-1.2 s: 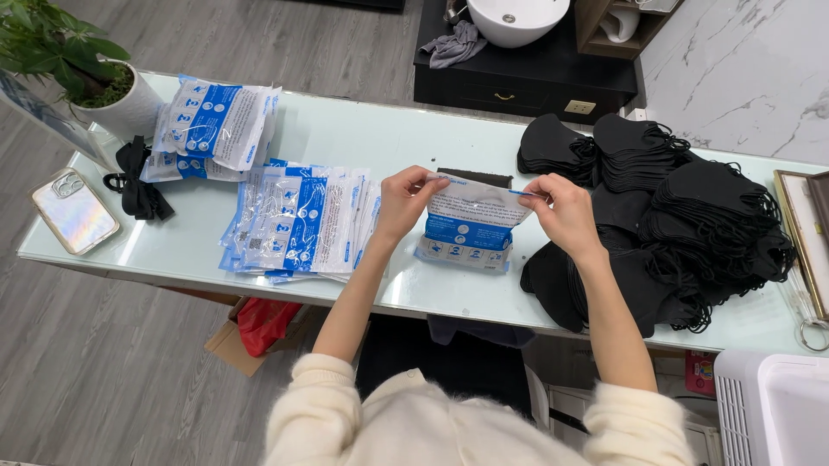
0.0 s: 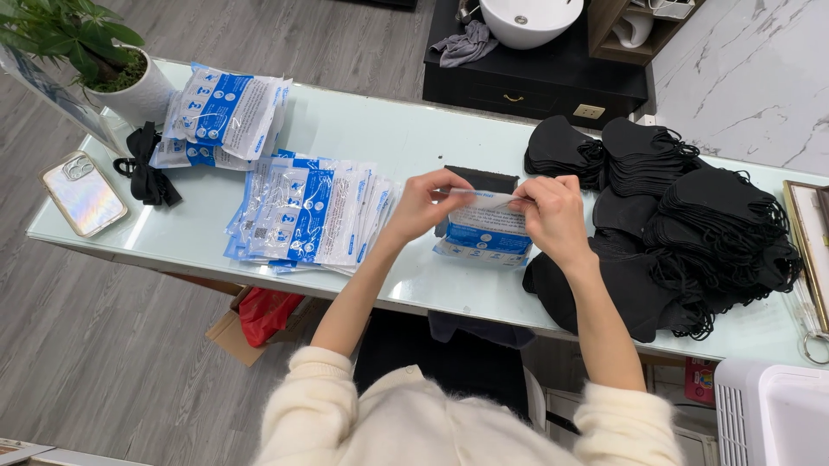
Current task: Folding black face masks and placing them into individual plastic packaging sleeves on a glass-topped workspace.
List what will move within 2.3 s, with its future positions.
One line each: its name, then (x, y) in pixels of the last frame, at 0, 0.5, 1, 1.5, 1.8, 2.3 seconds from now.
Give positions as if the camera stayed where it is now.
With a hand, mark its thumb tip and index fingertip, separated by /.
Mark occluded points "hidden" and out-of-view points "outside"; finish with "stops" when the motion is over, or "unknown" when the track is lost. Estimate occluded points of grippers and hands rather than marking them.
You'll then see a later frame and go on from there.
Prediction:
left hand: (474, 198)/(473, 189) (487, 200)/(488, 196) (490, 204)/(493, 202) (480, 197)/(480, 192) (468, 185)/(468, 183) (483, 198)/(480, 195)
right hand: (509, 198)/(518, 205) (503, 199)/(506, 202) (501, 196)/(502, 206) (519, 198)/(526, 210) (530, 202)/(536, 203) (510, 196)/(514, 196)

